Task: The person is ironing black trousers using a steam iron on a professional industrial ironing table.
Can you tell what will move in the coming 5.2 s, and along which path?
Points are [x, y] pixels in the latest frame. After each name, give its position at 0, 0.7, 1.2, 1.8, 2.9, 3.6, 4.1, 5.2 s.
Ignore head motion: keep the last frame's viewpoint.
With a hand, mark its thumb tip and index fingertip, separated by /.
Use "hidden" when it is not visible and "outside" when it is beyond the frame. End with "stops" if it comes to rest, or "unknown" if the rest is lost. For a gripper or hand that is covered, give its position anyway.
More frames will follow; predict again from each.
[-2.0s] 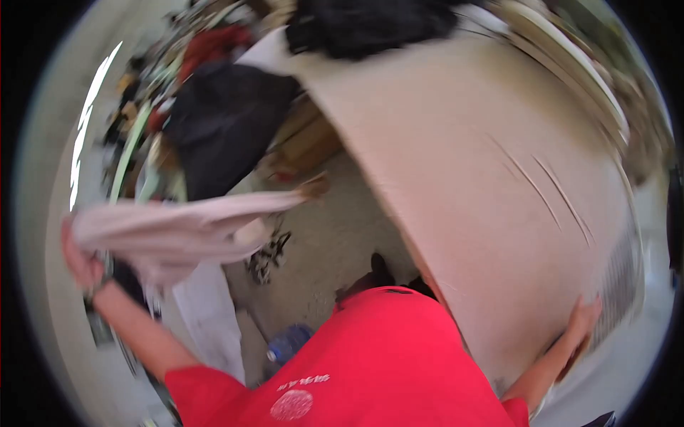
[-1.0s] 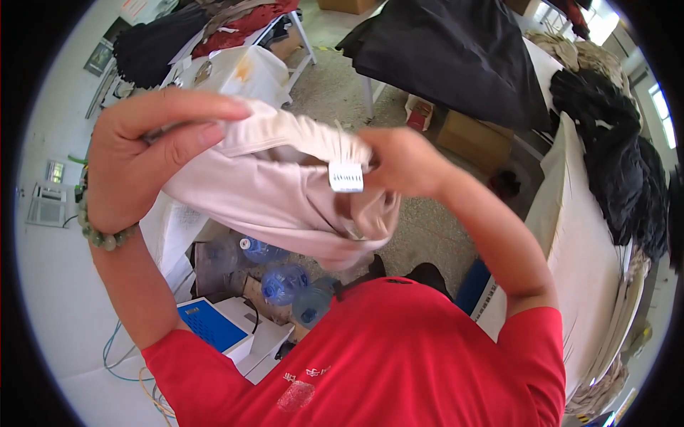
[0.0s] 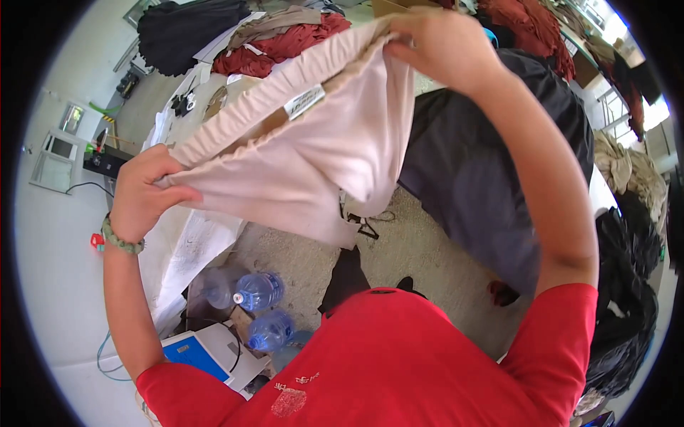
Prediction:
beige trousers: [305, 149] outside outside outside outside [603, 33] [628, 57] [623, 54]
left hand: [192, 194]/[175, 180] outside outside outside outside [599, 32]/[599, 35] [617, 51]/[618, 49] unknown
right hand: [393, 46]/[402, 34] outside outside outside [578, 13]/[580, 13] [634, 74]/[636, 76] unknown

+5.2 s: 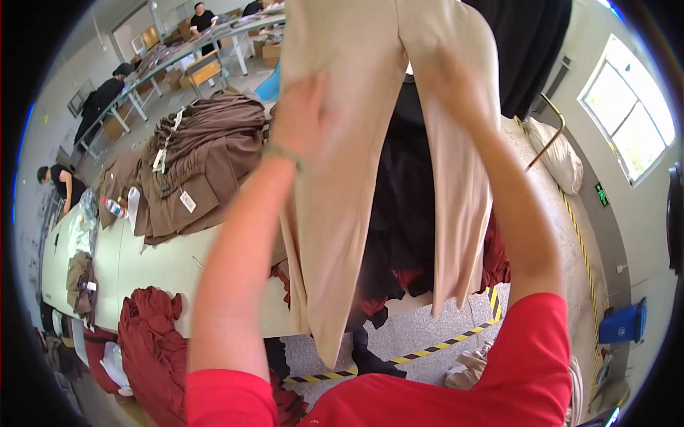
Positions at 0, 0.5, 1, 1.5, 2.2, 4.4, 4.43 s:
beige trousers: [363, 117] [340, 165] [297, 257] hidden hidden hidden hidden
left hand: [334, 115]/[322, 77] outside outside outside outside unknown
right hand: [429, 75]/[444, 52] [449, 256]/[453, 255] [291, 406]/[286, 401] [265, 425]/[262, 417] unknown

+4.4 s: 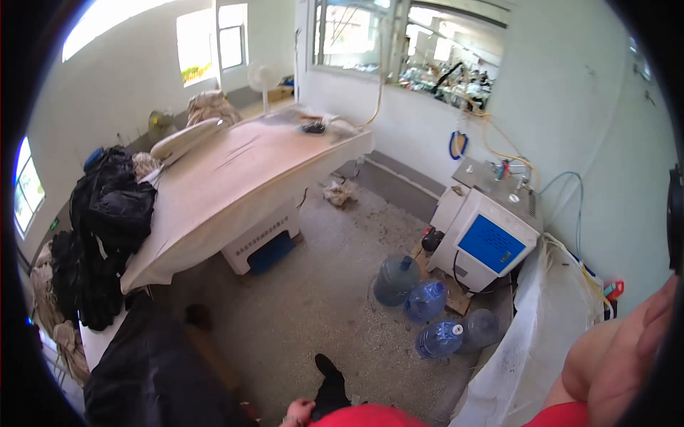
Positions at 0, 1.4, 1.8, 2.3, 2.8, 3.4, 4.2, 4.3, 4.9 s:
black trousers: [124, 209] [124, 209] [122, 202] [179, 161] [206, 193] [197, 148] [221, 80] [221, 83] [216, 125]
left hand: [314, 403]/[311, 403] [143, 238]/[130, 230] [134, 201]/[128, 207] [214, 157]/[214, 159] [238, 181]/[230, 186] [229, 112]/[222, 108] unknown
right hand: [648, 304]/[657, 284] [286, 197]/[275, 178] [286, 196]/[275, 178] [258, 170]/[260, 174] [240, 181]/[240, 188] [251, 99]/[248, 101] [262, 27]/[260, 29] [263, 22]/[259, 27] unknown

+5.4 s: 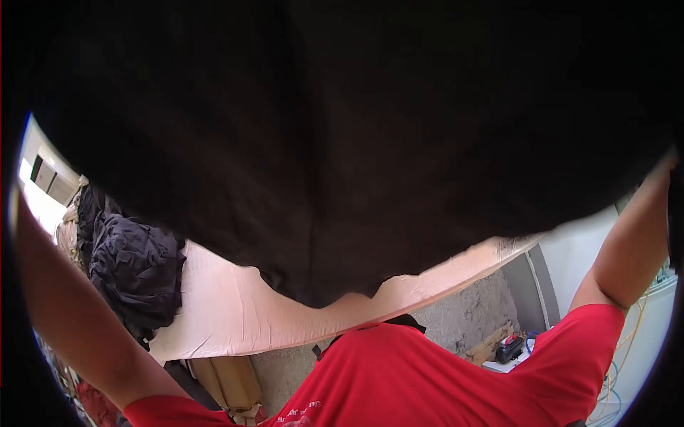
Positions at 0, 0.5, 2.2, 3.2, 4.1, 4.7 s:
black trousers: [331, 139] [285, 118] [359, 231] [362, 241] [360, 229] [358, 235]
right hand: [601, 27]/[568, 10] [454, 32]/[444, 13] [404, 242]/[393, 233] [461, 273]/[451, 279] [434, 205]/[430, 190] [481, 175]/[488, 170]

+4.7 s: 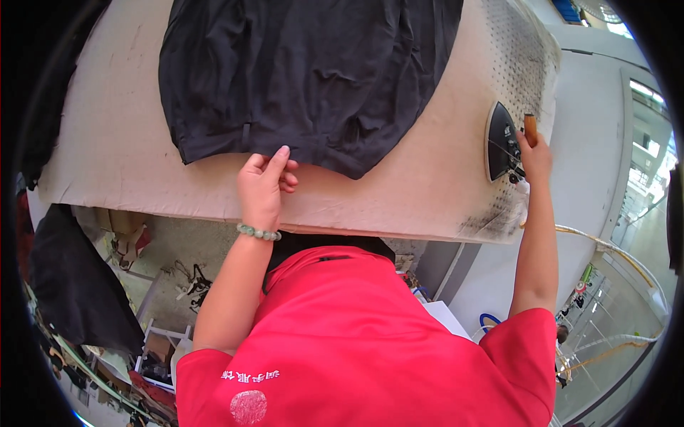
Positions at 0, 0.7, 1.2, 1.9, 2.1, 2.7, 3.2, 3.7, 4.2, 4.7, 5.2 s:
black trousers: [299, 75] [374, 10] stops
steam iron with wooden handle: [507, 143] [455, 137] [460, 157] [461, 160] [461, 159] [462, 158] [465, 160] [463, 156] [523, 87] [532, 121] [469, 149]
metal iron soleplate cover: hidden [423, 138] [419, 125] [410, 142] [410, 142] [412, 142] [417, 140] [421, 161] [499, 106] [519, 80] [519, 80]
left hand: [284, 147]/[285, 158] [305, 171]/[305, 176] [467, 200]/[457, 170] [489, 196]/[468, 198] [488, 194]/[469, 198] [490, 196]/[471, 190] [483, 193]/[463, 169] [363, 132]/[358, 131] [239, 160]/[234, 172] [239, 165]/[235, 178] [242, 158]/[238, 171]
right hand: [519, 132]/[528, 136] [466, 128]/[471, 136] [507, 163]/[502, 157] [470, 154]/[467, 162] [468, 150]/[467, 163] [472, 166]/[475, 170] [479, 140]/[480, 153] [466, 153]/[475, 153] [532, 78]/[532, 84] [540, 118]/[544, 124] [513, 98]/[520, 98]

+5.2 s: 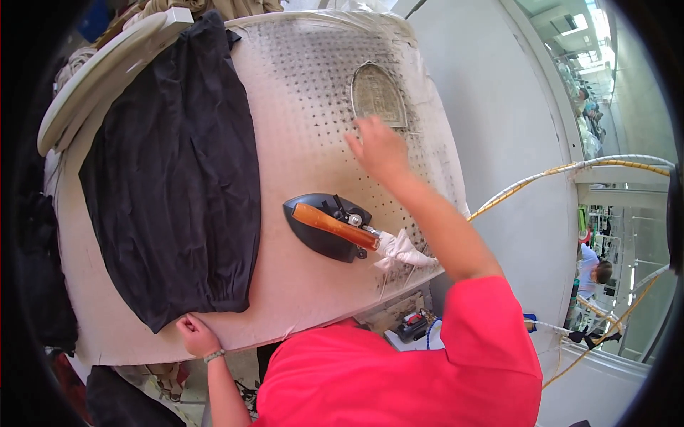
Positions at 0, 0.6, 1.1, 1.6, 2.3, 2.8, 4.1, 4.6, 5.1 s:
black trousers: [176, 181] [176, 181] [176, 181] [176, 181] [176, 181] [176, 181] [136, 159] [191, 221] [196, 228]
metal iron soleplate cover: [378, 96] [422, 150] [451, 345] [415, 289] [435, 247] hidden hidden hidden hidden
left hand: [188, 314]/[191, 322] [193, 313]/[193, 317] [363, 320]/[377, 309] [368, 292]/[384, 276] [363, 296]/[382, 281] [366, 321]/[382, 305] [45, 276]/[40, 251] [169, 320]/[151, 299] [223, 285]/[230, 294]
right hand: [346, 140]/[359, 129] [502, 145]/[491, 152] [465, 345]/[462, 344] [385, 287]/[386, 289] [326, 298]/[325, 292] [382, 326]/[381, 325] [188, 143]/[190, 135] [282, 278]/[267, 256] [281, 301]/[264, 273]

